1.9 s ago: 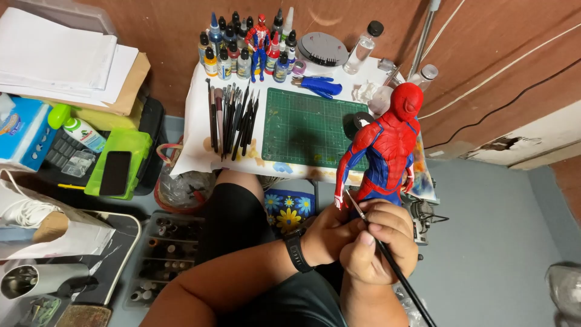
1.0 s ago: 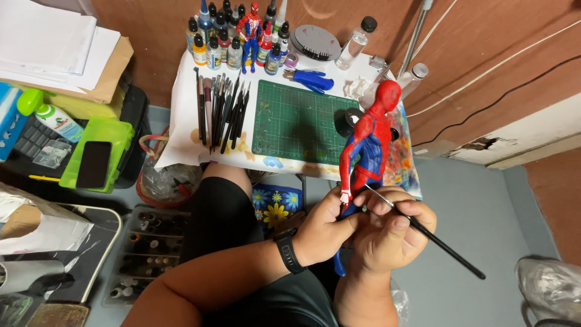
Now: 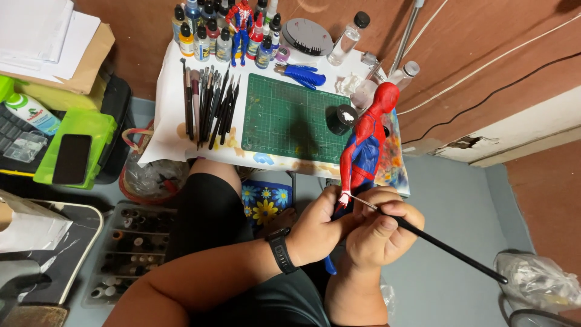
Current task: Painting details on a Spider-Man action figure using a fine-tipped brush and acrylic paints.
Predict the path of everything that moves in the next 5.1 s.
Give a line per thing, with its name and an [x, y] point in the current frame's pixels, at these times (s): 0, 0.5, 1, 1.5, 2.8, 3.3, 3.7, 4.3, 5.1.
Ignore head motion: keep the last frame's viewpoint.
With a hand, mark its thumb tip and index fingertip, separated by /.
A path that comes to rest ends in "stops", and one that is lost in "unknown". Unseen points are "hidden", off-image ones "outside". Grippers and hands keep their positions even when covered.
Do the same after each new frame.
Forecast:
right hand: [395, 220]/[386, 209] [383, 219]/[375, 210] [383, 218]/[374, 211] [383, 217]/[376, 210] [379, 216]/[372, 209] [382, 216]/[374, 209] [383, 215]/[375, 209] [390, 216]/[381, 210] [379, 217]/[372, 211]

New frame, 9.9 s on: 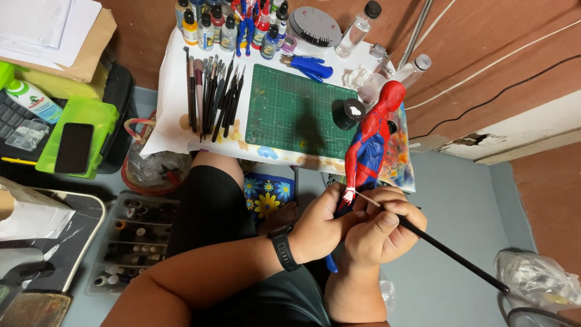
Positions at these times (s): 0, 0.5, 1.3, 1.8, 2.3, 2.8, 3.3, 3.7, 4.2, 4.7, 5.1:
large Spider-Man figure: [369, 161] [369, 161] [326, 94] [320, 71] [314, 79] [308, 78] [308, 76] [308, 74] [308, 75] [320, 95] [361, 134]
black fine-tipped paintbrush: [428, 240] [430, 237] [389, 239] [374, 241] [370, 236] [370, 236] [371, 236] [373, 238] [373, 239] [387, 248] [394, 265]
left hand: [364, 210]/[357, 200] [363, 207]/[357, 201] [325, 145]/[320, 133] [316, 114]/[313, 110] [311, 114]/[309, 108] [308, 115]/[301, 113] [308, 113]/[305, 107] [307, 113]/[305, 107] [308, 113]/[303, 109] [316, 133]/[310, 134] [353, 185]/[351, 171]
right hand: [396, 214]/[388, 209] [401, 216]/[390, 209] [382, 217]/[383, 211] [367, 218]/[358, 217] [362, 216]/[353, 217] [361, 217]/[352, 216] [361, 216]/[352, 215] [361, 216]/[352, 215] [361, 216]/[352, 216] [378, 222]/[376, 224] [379, 248]/[392, 245]

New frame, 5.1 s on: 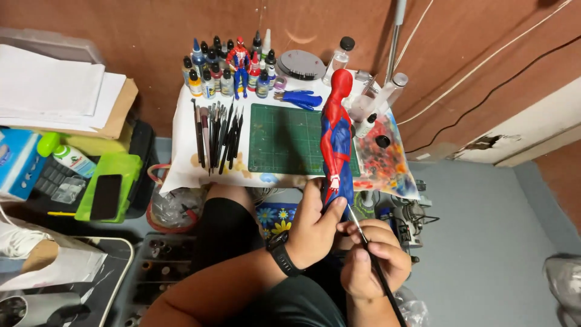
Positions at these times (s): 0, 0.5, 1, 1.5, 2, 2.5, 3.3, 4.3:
black fine-tipped paintbrush: [376, 265] [366, 266] [363, 265] [362, 265] [362, 265] [364, 265] [364, 264] [372, 267]
right hand: [361, 251]/[372, 247] [348, 241]/[362, 244] [344, 236]/[357, 240] [343, 235]/[356, 238] [343, 236]/[356, 239] [345, 236]/[356, 238] [345, 235]/[358, 237] [353, 241]/[366, 243]

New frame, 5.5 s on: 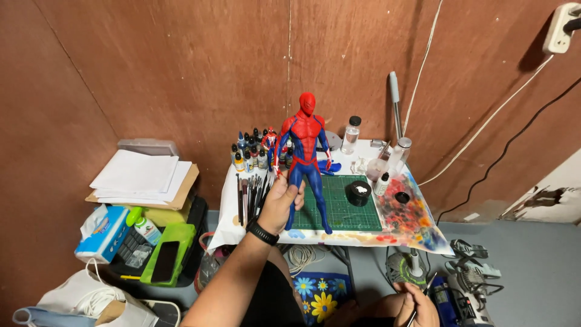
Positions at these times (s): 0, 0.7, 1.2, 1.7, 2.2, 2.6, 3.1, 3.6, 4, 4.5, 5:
large Spider-Man figure: [304, 157] [304, 136] [309, 140] [312, 170] [320, 197] [319, 198] [320, 199] [321, 199] [322, 198] [325, 202] [339, 207]
black fine-tipped paintbrush: [414, 315] [433, 299] [431, 279] [430, 258] [397, 181] [390, 179] [387, 179] [422, 190] [455, 232] [450, 262] [401, 268]
left hand: [297, 184]/[302, 178] [297, 160]/[304, 155] [304, 167]/[301, 153] [303, 197]/[305, 185] [309, 221]/[314, 209] [308, 222]/[312, 209] [308, 222]/[312, 208] [308, 222]/[314, 214] [309, 223]/[319, 220] [311, 228]/[324, 225] [333, 238]/[337, 240]
right hand: [413, 291]/[407, 282] [409, 302]/[408, 292] [410, 302]/[412, 292] [414, 240]/[414, 239] [385, 181]/[384, 180] [379, 180]/[379, 180] [378, 180]/[378, 180] [401, 185]/[399, 181] [438, 222]/[443, 221] [429, 251]/[436, 245] [380, 254]/[386, 248]

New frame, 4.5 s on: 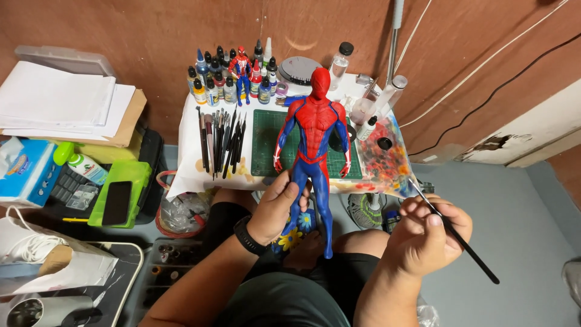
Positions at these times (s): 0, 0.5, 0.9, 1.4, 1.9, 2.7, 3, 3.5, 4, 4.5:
large Spider-Man figure: [313, 153] [330, 161] [347, 171] [350, 178] [347, 177] [350, 179] [350, 179] [352, 179] [348, 175] [312, 163]
black fine-tipped paintbrush: [452, 231] [407, 242] [365, 246] [374, 254] [375, 251] [368, 256] [367, 256] [366, 256] [377, 252] [433, 254]
left hand: [296, 184]/[309, 179] [320, 196]/[324, 197] [337, 211]/[336, 200] [337, 219]/[342, 198] [338, 219]/[344, 203] [338, 222]/[344, 212] [337, 224]/[344, 207] [337, 225]/[342, 209] [335, 213]/[339, 205] [306, 193]/[313, 178]
right hand: [430, 217]/[438, 210] [382, 224]/[390, 218] [342, 225]/[348, 217] [349, 236]/[355, 231] [349, 234]/[355, 228] [341, 234]/[346, 229] [339, 233]/[345, 227] [337, 231]/[344, 227] [351, 236]/[357, 233] [411, 239]/[414, 232]

